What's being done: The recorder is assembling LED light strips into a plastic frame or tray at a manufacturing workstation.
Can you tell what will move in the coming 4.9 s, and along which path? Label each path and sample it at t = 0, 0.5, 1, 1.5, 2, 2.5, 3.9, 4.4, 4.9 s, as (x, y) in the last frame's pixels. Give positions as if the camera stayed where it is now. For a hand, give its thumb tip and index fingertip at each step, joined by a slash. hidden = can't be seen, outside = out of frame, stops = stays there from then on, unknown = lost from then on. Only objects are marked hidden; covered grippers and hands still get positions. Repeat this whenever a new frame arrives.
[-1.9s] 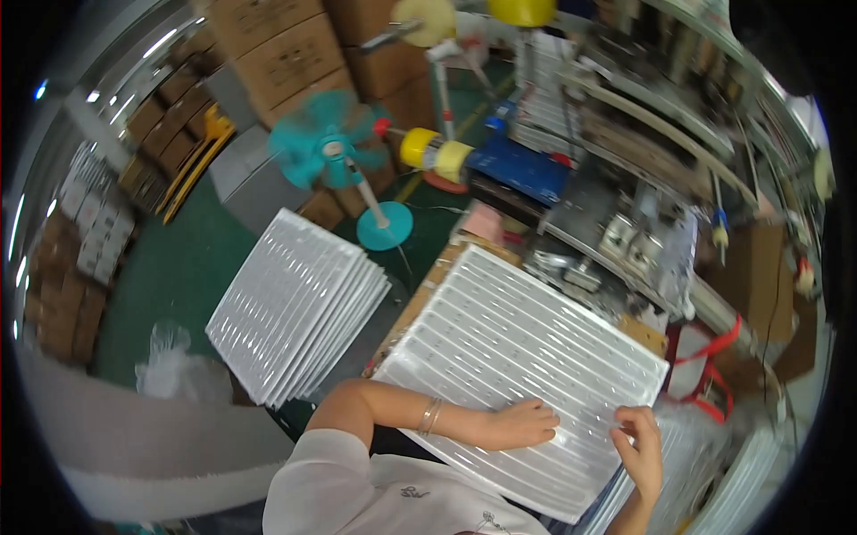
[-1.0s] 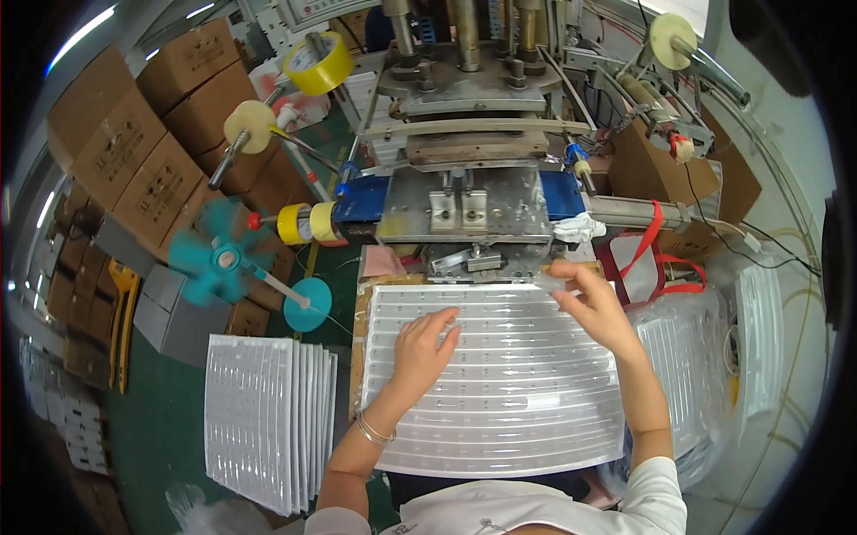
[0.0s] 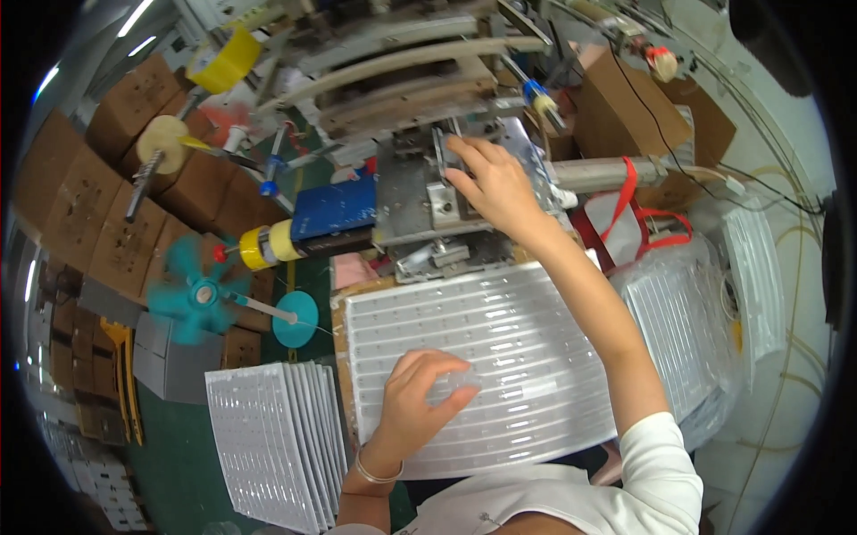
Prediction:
small translucent plastic cap: (449, 150) (436, 152) (436, 152) (436, 152) hidden hidden (438, 291) (535, 368) (548, 378)
small translucent plastic cap: hidden hidden (547, 379) (548, 367) (557, 345) (567, 318) (452, 148) (444, 141) (444, 144)
left hand: (474, 390)/(463, 368) outside outside outside (512, 482)/(536, 474) (502, 448)/(505, 444) (453, 302)/(447, 272) (532, 384)/(533, 367) (541, 397)/(547, 381)
right hand: (452, 175)/(453, 142) (561, 367)/(541, 356) (564, 382)/(554, 380) (557, 373)/(550, 371) (564, 379)/(559, 372) (569, 321)/(564, 306) (456, 167)/(456, 145) (588, 316)/(577, 299) (598, 361)/(589, 346)

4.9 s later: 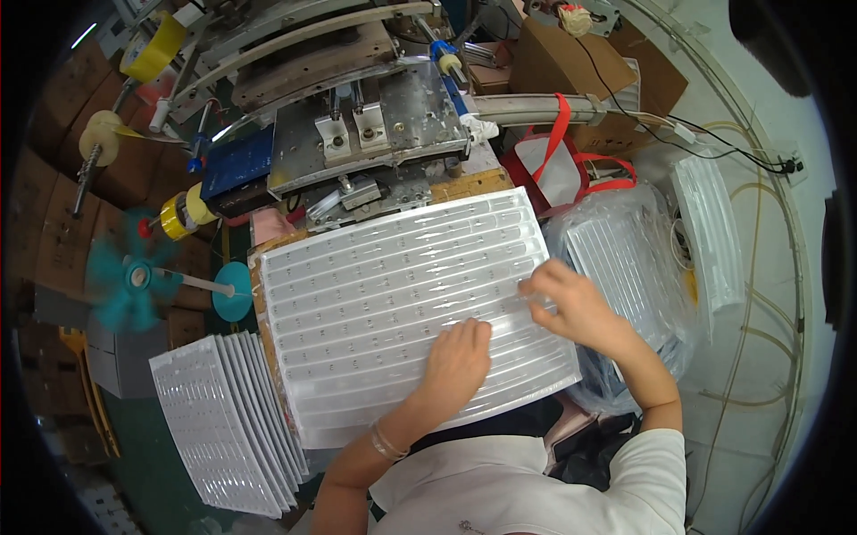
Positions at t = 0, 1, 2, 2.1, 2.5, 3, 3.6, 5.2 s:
small translucent plastic cap: (357, 83) (357, 89) (363, 254) (370, 293) (506, 342) (512, 315) hidden hidden
small translucent plastic cap: (525, 294) (424, 104) (367, 86) (364, 89) (362, 81) (362, 81) (362, 81) (495, 396)
small translucent plastic cap: hidden hidden hidden hidden hidden (562, 252) (443, 141) hidden
left hand: (480, 350)/(484, 333) (368, 108)/(358, 83) (370, 268)/(364, 233) (378, 308)/(368, 275) (504, 360)/(502, 337) (513, 328)/(513, 310) (342, 165)/(320, 139) (499, 403)/(498, 382)
right hand: (539, 309)/(526, 292) (422, 119)/(419, 97) (366, 97)/(369, 82) (367, 101)/(369, 78) (538, 278)/(522, 269) (563, 262)/(561, 241) (453, 160)/(453, 133) (370, 332)/(346, 324)

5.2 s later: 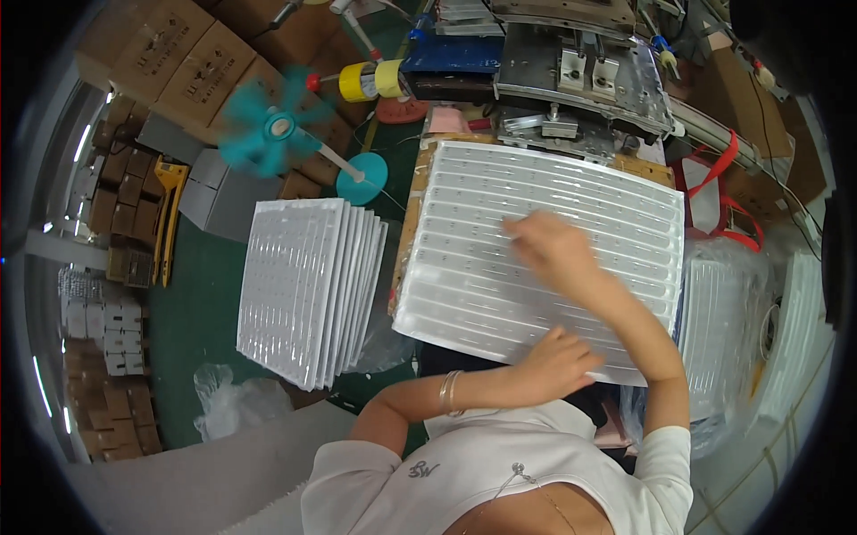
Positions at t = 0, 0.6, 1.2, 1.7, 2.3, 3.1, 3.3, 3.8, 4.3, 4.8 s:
small translucent plastic cap: hidden hidden (522, 117) (379, 234) (358, 248) hidden hidden hidden hidden hidden
small translucent plastic cap: hidden (619, 146) (586, 32) (572, 26) (563, 21) (551, 15) (575, 65) (406, 226) (415, 280) hidden
small translucent plastic cap: hidden hidden hidden hidden (407, 277) (637, 89) (597, 47) (585, 28) hidden hidden
small translucent plastic cap: hidden hidden hidden hidden hidden hidden hidden hidden (454, 277) (588, 180)
left hand: (591, 368)/(601, 347) (531, 132)/(529, 108) (527, 131)/(523, 105) (375, 227)/(383, 226) (350, 247)/(360, 238) (568, 62)/(552, 36) (569, 104)/(565, 83) (410, 252)/(405, 231) (431, 290)/(427, 273) (452, 296)/(460, 266)
right hand: (522, 248)/(507, 229) (621, 166)/(626, 143) (592, 50)/(592, 33) (552, 128)/(545, 105) (425, 289)/(413, 279) (637, 105)/(643, 87) (599, 55)/(604, 39) (594, 134)/(599, 104) (493, 296)/(477, 284) (597, 216)/(592, 201)

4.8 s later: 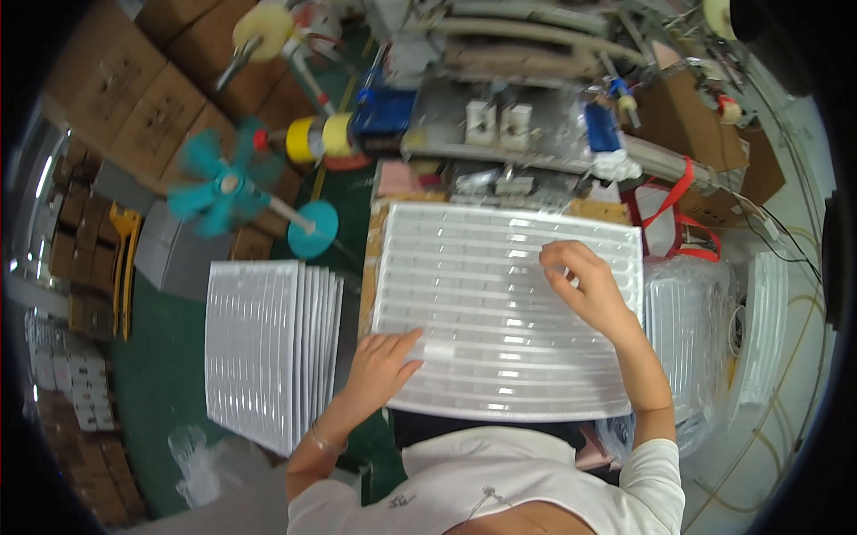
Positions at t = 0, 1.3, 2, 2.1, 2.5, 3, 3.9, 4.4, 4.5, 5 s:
small translucent plastic cap: (549, 263) (530, 74) (530, 74) (530, 74) (530, 74) (483, 253) (436, 356) hidden hidden hidden
small translucent plastic cap: hidden hidden (452, 354) (454, 349) (604, 191) (545, 89) hidden hidden hidden (518, 95)
small translucent plastic cap: hidden hidden hidden hidden hidden hidden (490, 353) (575, 265) (597, 254) (566, 102)
left hand: (415, 360)/(420, 331) (346, 301)/(348, 291) (394, 304)/(401, 290) (418, 281)/(429, 263) (511, 137)/(503, 97) (469, 270)/(474, 242) (440, 363)/(441, 344) (458, 363)/(474, 345) (468, 338)/(487, 313) (532, 129)/(527, 102)
right hand: (554, 274)/(549, 260) (540, 246)/(548, 219) (470, 361)/(464, 353) (476, 354)/(469, 342) (603, 200)/(608, 188) (543, 101)/(546, 89) (507, 357)/(495, 350) (575, 277)/(572, 261) (595, 264)/(590, 246) (564, 123)/(570, 105)

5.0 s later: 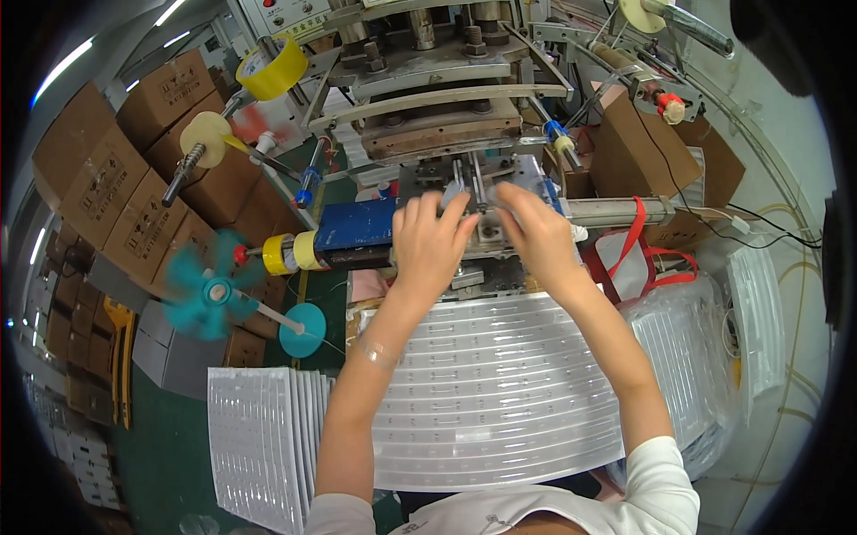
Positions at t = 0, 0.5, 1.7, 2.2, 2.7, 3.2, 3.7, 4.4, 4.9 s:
small translucent plastic cap: (453, 197) (393, 382) hidden hidden hidden hidden hidden hidden hidden
small translucent plastic cap: (494, 195) (470, 188) hidden (461, 213) (474, 379) (485, 428) hidden hidden hidden
small translucent plastic cap: hidden hidden (538, 301) (481, 197) (473, 176) hidden hidden (459, 216) (439, 388)
small translucent plastic cap: hidden hidden hidden hidden hidden (513, 426) (535, 335) (494, 194) (473, 182)
left hand: (470, 227)/(461, 202) (401, 389)/(394, 370) (444, 311)/(442, 287) (469, 231)/(459, 205) (479, 394)/(473, 370) (475, 440)/(487, 427) (489, 432)/(499, 417) (467, 232)/(462, 208) (445, 396)/(437, 377)
right hand: (499, 213)/(501, 194) (498, 244)/(499, 219) (536, 306)/(533, 289) (486, 210)/(487, 194) (513, 257)/(518, 225) (526, 432)/(518, 427) (530, 338)/(534, 335) (500, 210)/(501, 191) (524, 239)/(527, 204)

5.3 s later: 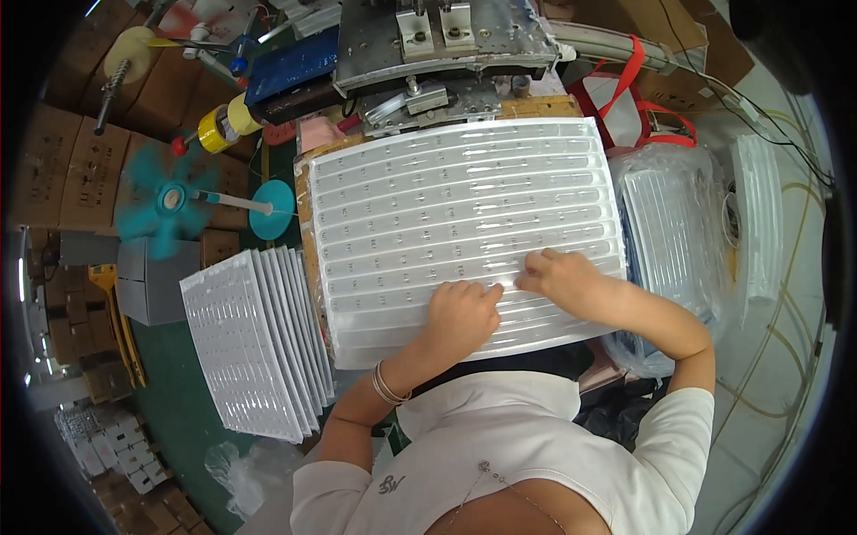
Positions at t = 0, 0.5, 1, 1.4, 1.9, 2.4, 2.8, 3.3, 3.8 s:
small translucent plastic cap: outside outside outside (371, 77) (485, 238) (514, 273) hidden hidden hidden
small translucent plastic cap: (520, 280) (548, 127) (519, 40) outside outside hidden hidden hidden hidden
small translucent plastic cap: hidden hidden hidden hidden hidden (565, 251) (571, 175) (563, 165) (560, 178)
left hand: (486, 307)/(496, 291) (446, 269)/(456, 251) (400, 41)/(384, 15) (393, 89)/(385, 61) (488, 252)/(481, 228) (509, 287)/(515, 273) (515, 288)/(536, 264) (506, 300)/(526, 275) (498, 292)/(507, 279)
right hand: (537, 289)/(521, 283) (550, 137)/(551, 119) (529, 61)/(529, 40) outside (538, 133)/(538, 104) (574, 262)/(566, 247) (578, 188)/(575, 172) (570, 179)/(566, 164) (565, 195)/(561, 176)

